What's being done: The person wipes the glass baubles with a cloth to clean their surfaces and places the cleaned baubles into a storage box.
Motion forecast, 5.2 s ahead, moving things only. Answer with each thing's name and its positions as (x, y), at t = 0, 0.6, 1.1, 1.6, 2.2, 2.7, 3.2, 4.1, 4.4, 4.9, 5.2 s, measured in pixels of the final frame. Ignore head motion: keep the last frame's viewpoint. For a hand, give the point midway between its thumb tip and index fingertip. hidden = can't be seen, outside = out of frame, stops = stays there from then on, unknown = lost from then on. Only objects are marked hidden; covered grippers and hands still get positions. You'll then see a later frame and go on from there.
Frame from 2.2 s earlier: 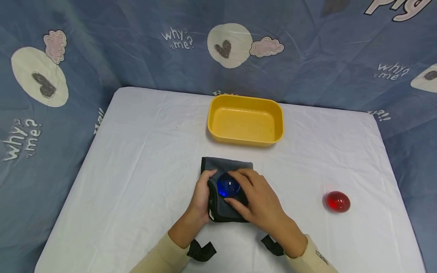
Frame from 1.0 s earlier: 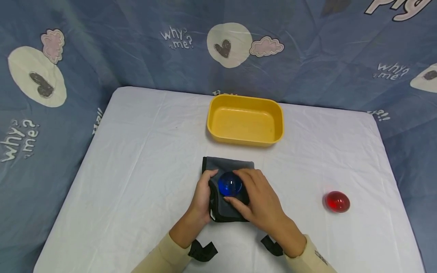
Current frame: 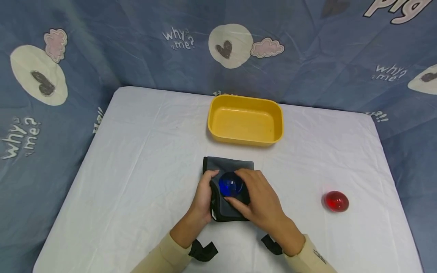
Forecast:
blue glass bauble: (230, 184) (231, 188) (229, 182) (229, 181) (232, 184) (229, 182) (230, 181) (250, 144) (263, 124) (259, 120) (253, 124)
left hand: (220, 172) (219, 171) (218, 168) (218, 169) (220, 170) (217, 169) (216, 167) (207, 171) stops
right hand: (224, 184) (226, 186) (221, 184) (221, 182) (229, 181) (223, 183) (223, 179) (247, 140) (259, 123) (251, 120) (246, 123)

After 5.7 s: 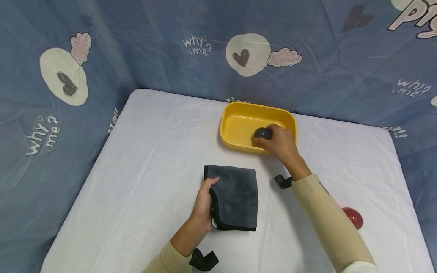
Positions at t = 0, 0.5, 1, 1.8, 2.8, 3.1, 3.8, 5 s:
red glass bauble: (353, 218) (353, 218) (353, 218) (353, 218) (353, 218) (353, 218) (306, 196) (247, 193)
left hand: (217, 178) (217, 178) (217, 178) (219, 178) (224, 180) (225, 178) (223, 176) (231, 178)
right hand: (254, 135) (253, 134) (252, 134) (256, 133) (326, 185) (336, 207) (293, 187) (235, 191)

